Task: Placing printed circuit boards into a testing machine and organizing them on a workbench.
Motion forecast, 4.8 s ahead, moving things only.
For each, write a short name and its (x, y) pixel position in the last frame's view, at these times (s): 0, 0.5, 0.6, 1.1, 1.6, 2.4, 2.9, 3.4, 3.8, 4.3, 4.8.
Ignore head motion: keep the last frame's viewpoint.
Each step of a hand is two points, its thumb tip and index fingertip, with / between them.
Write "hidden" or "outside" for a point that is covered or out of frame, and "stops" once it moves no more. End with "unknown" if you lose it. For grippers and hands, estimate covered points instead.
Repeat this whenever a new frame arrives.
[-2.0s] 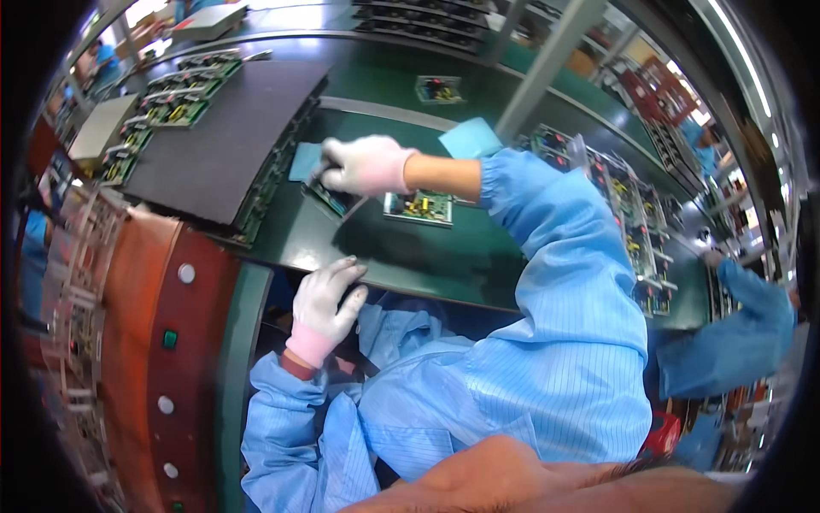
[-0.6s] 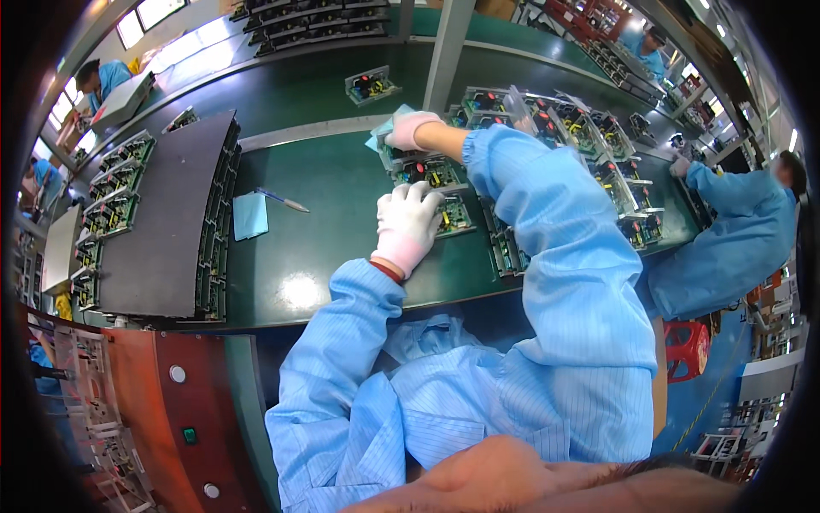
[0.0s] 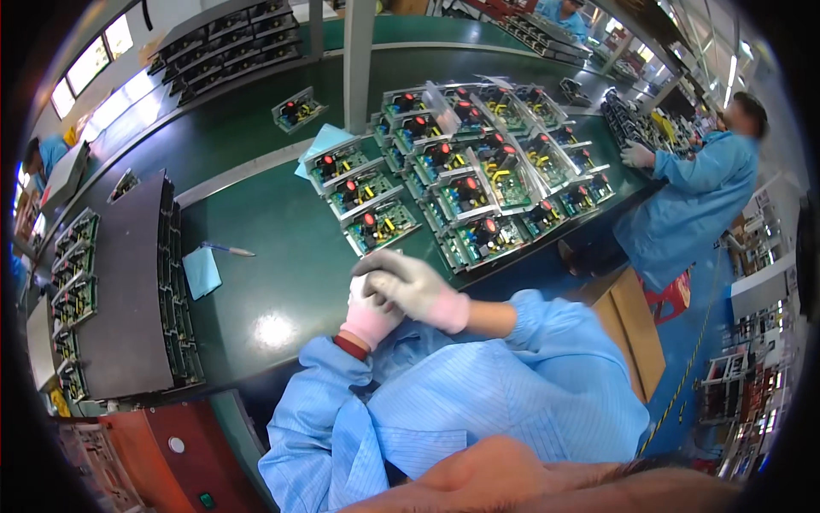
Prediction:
light blue printed paper slip: (324, 145) (324, 145) (324, 145) (324, 145) (324, 145) (324, 145) (324, 145) (251, 109) (238, 198) (272, 263) (272, 284)
left hand: (410, 293)/(403, 265) (406, 300)/(400, 268) (404, 302)/(396, 270) (409, 299)/(400, 270) (412, 296)/(400, 271) (349, 287)/(344, 268) (310, 146)/(299, 146) (226, 142)/(235, 139) (233, 232)/(242, 222) (247, 284)/(261, 281) (236, 347)/(249, 336)
right hand: (370, 283)/(353, 276) (288, 361)/(279, 365) (289, 373)/(281, 378) (304, 387)/(292, 392) (314, 395)/(306, 397) (315, 385)/(299, 389) (306, 305)/(290, 311) (306, 300)/(290, 310) (309, 300)/(294, 299) (309, 300)/(305, 259) (304, 278)/(300, 265)

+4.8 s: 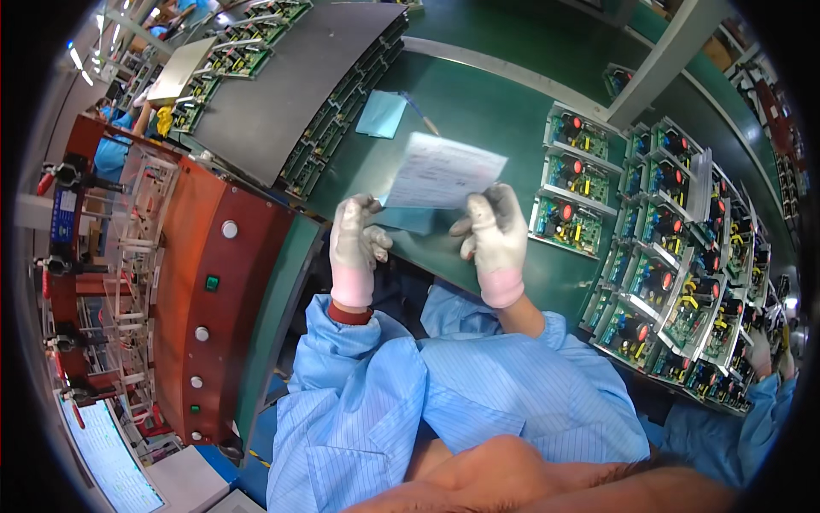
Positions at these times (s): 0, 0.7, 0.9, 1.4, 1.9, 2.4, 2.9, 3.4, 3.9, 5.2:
light blue printed paper slip: (436, 180) (450, 179) (455, 194) (417, 162) (432, 205) (429, 208) (436, 207) (438, 205) (432, 211) (380, 171)
left hand: (354, 200)/(376, 198) (409, 225)/(380, 183) (404, 220)/(379, 182) (410, 218)/(403, 188) (426, 247)/(402, 219) (476, 294)/(449, 238) (479, 295)/(468, 235) (468, 297)/(456, 246) (442, 293)/(427, 245) (407, 237)/(383, 197)
right hand: (467, 201)/(474, 186) (498, 174)/(493, 176) (497, 172)/(494, 174) (479, 206)/(483, 187) (469, 200)/(478, 193) (462, 204)/(472, 197) (472, 190)/(475, 174) (455, 199)/(455, 181) (439, 221)/(432, 213) (304, 322)/(292, 315)

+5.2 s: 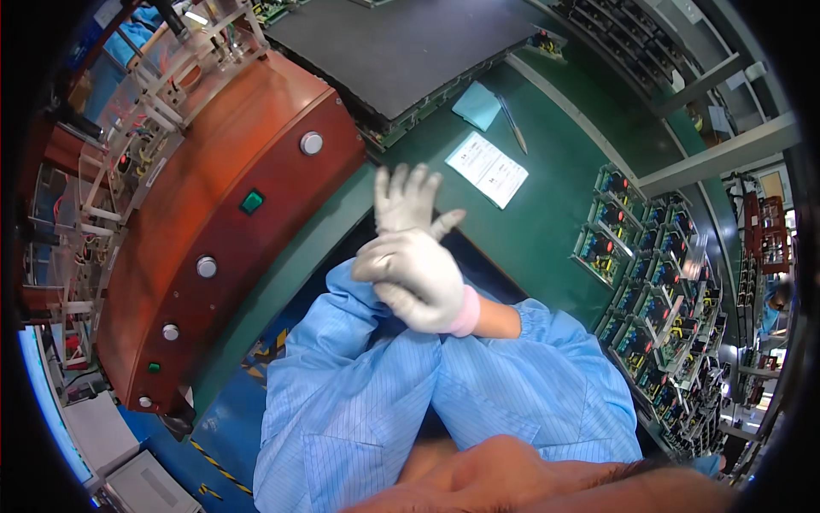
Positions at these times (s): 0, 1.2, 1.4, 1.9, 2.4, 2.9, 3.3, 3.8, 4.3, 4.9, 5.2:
left hand: (470, 226)/(456, 181) (343, 246)/(333, 239) (339, 246)/(330, 242) (339, 245)/(328, 242) (347, 239)/(336, 234) (342, 233)/(333, 234) (344, 232)/(336, 234) (345, 233)/(335, 235) (344, 245)/(336, 246) (322, 257)/(317, 251) (316, 252)/(314, 253)
right hand: (378, 283)/(361, 272) (326, 340)/(315, 342) (326, 342)/(315, 341) (327, 344)/(314, 343) (331, 336)/(315, 339) (329, 331)/(315, 336) unknown

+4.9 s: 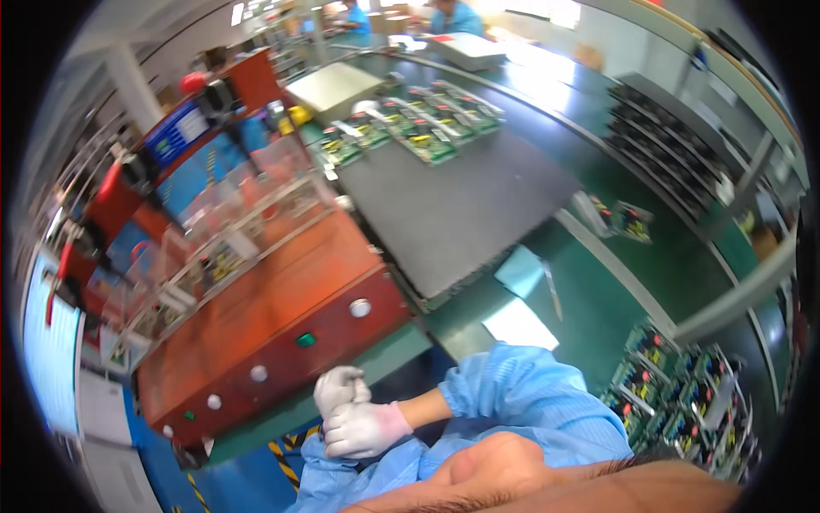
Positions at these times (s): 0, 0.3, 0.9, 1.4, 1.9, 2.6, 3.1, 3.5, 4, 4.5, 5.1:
green circuit board with metal frame: (593, 213) (593, 213) (601, 218) (620, 214) (501, 192) (465, 203) (399, 163) (396, 157) stops
left hand: (361, 384)/(358, 379) (357, 379)/(356, 379) (367, 380)/(365, 387) (372, 377)/(369, 383) (367, 375)/(366, 383) (368, 379)/(367, 387) (366, 374)/(367, 384) (329, 432)/(332, 438) (367, 367)/(358, 356) (370, 369)/(367, 357) (387, 389)/(391, 376)
right hand: (342, 451)/(330, 447) (341, 448)/(338, 438) (606, 212)/(604, 200) (622, 212)/(624, 200) (500, 146)/(514, 135) (471, 191)/(480, 189) (379, 170)/(383, 152) (341, 420)/(329, 417) (346, 415)/(336, 413) stops

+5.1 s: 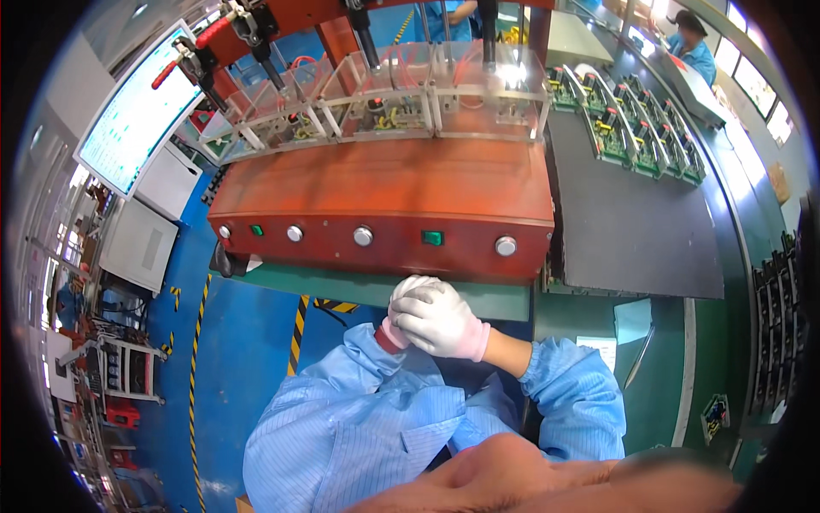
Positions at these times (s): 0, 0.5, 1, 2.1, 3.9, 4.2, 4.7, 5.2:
left hand: (454, 325)/(464, 316) (450, 321)/(460, 314) (449, 324)/(459, 317) (437, 334)/(450, 331) (438, 331)/(449, 329) (438, 332)/(449, 329) (441, 318)/(451, 315) (448, 291)/(451, 289)

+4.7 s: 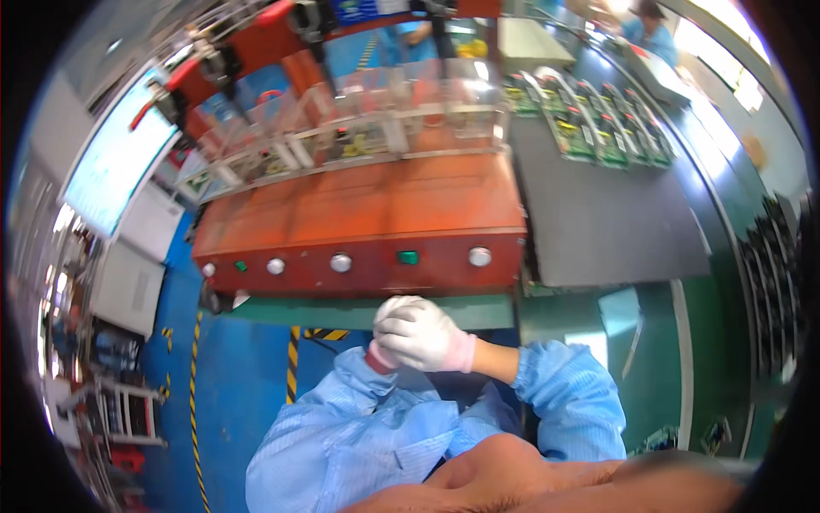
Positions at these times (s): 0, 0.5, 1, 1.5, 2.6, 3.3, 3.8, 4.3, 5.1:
left hand: (431, 335)/(440, 331) (436, 308)/(438, 305) (399, 300)/(397, 308) (405, 306)/(406, 310) (402, 315)/(399, 315) (439, 308)/(434, 298) (438, 309)/(446, 306) (437, 311)/(443, 308) (436, 310)/(437, 309)

